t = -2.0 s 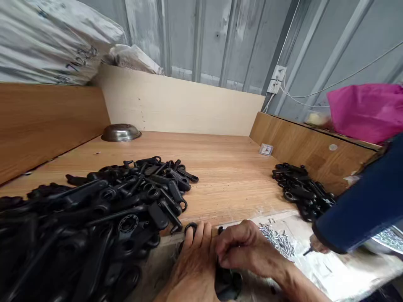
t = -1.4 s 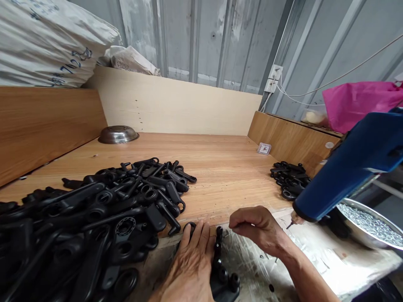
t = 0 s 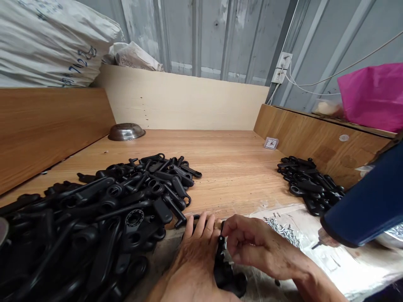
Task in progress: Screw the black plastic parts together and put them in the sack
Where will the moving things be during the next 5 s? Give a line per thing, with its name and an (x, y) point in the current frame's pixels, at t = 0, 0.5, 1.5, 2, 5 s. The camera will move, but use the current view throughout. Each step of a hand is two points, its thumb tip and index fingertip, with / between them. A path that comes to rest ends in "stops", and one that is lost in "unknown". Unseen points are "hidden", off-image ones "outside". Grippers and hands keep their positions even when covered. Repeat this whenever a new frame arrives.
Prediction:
blue electric screwdriver: (375, 197) (375, 197) (375, 197) (375, 197) (293, 170)
bunch of black plastic handles: (224, 268) (223, 269) (221, 261) (222, 268) (223, 256)
left hand: outside/(224, 222) outside/(222, 222) (231, 281)/(221, 225) (238, 292)/(221, 224) (215, 249)/(219, 228)
right hand: (242, 260)/(224, 244) (232, 258)/(220, 250) (236, 244)/(230, 248) (250, 270)/(254, 284) (242, 192)/(251, 165)

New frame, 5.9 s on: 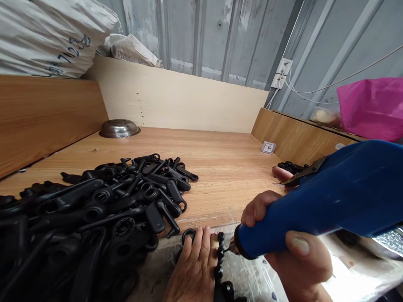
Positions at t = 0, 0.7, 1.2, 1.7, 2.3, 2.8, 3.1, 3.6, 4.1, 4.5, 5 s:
blue electric screwdriver: (324, 201) (325, 203) (321, 208) (305, 198) (319, 202) (317, 201) (318, 202) (318, 202) (310, 207) (324, 219) (333, 211)
bunch of black plastic handles: (219, 273) (219, 273) (219, 273) (220, 276) (219, 280) stops
left hand: (211, 264)/(216, 237) (213, 266)/(217, 238) (211, 263)/(215, 238) (211, 265)/(215, 238) (214, 268)/(217, 241) (213, 265)/(216, 238) (213, 267)/(219, 236) (215, 264)/(217, 235) (214, 271)/(219, 236) (213, 270)/(220, 236) (215, 276)/(217, 236)
right hand: (288, 235)/(270, 179) (286, 238)/(272, 178) (280, 242)/(256, 206) (233, 238)/(231, 208) (296, 245)/(269, 171) (293, 248)/(266, 176) (292, 255)/(264, 178) (290, 251)/(265, 179) (261, 263)/(251, 193) (281, 289)/(256, 195) (369, 300)/(281, 178)

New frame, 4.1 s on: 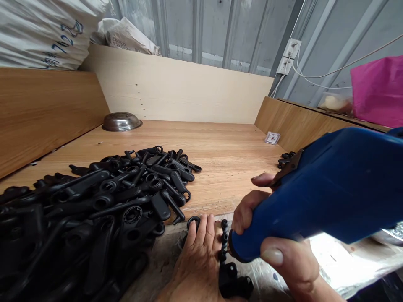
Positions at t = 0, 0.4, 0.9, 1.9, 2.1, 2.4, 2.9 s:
blue electric screwdriver: (318, 193) (339, 206) (346, 198) (353, 209) (347, 213) (343, 222) (386, 198)
left hand: (219, 254)/(223, 223) (218, 253)/(223, 223) (219, 258)/(221, 223) (218, 258)/(222, 223) (220, 260)/(222, 223) (225, 263)/(222, 224) outside/(223, 227)
right hand: (265, 246)/(255, 180) (286, 270)/(260, 182) unknown

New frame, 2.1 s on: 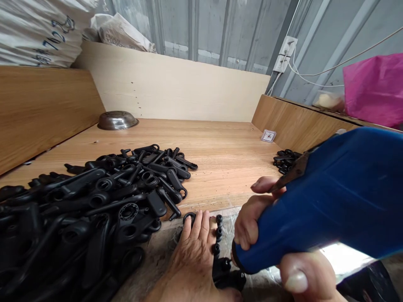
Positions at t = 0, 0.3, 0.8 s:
blue electric screwdriver: (321, 203) (316, 211) (356, 188)
left hand: (214, 254)/(217, 218) (220, 256)/(217, 220) (233, 293)/(217, 222)
right hand: (284, 285)/(253, 196) outside/(236, 212) unknown

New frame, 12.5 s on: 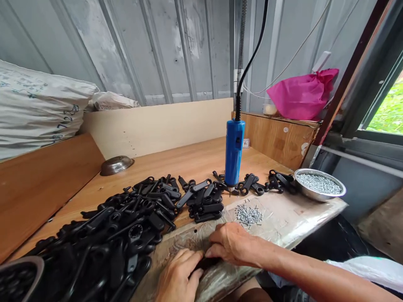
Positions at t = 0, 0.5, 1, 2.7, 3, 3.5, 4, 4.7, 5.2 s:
blue electric screwdriver: (234, 153) (234, 153) (234, 153) (286, 162) (272, 154) (306, 89) (302, 98) stops
black plastic handle piece: (206, 263) (197, 249) (198, 253) hidden hidden hidden hidden hidden hidden
left hand: (195, 269)/(206, 259) (184, 248)/(198, 239) (193, 258)/(198, 232) (189, 199)/(191, 194) unknown
right hand: (209, 253)/(215, 256) (266, 222)/(262, 226) (267, 225)/(262, 230) (294, 171)/(289, 153) (266, 157)/(264, 131) (307, 97)/(311, 70) (277, 148)/(277, 138) (226, 214)/(222, 211) (206, 208)/(203, 196)

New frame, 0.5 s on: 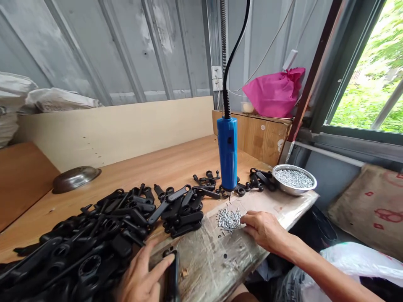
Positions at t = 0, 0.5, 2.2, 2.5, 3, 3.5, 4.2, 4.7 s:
blue electric screwdriver: (228, 154) (228, 154) (262, 165) (244, 159) (278, 87) (272, 96) stops
bunch of black plastic handles: (183, 213) (183, 213) (183, 213) (183, 213) (183, 213) (181, 216) (179, 221) (171, 223)
left hand: (155, 275)/(173, 259) (167, 284)/(174, 249) (162, 213)/(166, 206) unknown
right hand: (247, 226)/(244, 230) (248, 229)/(244, 234) (267, 174)/(263, 154) (236, 163)/(235, 133) (279, 94)/(280, 67) (252, 148)/(251, 138) (204, 225)/(200, 222) (176, 226)/(175, 209)

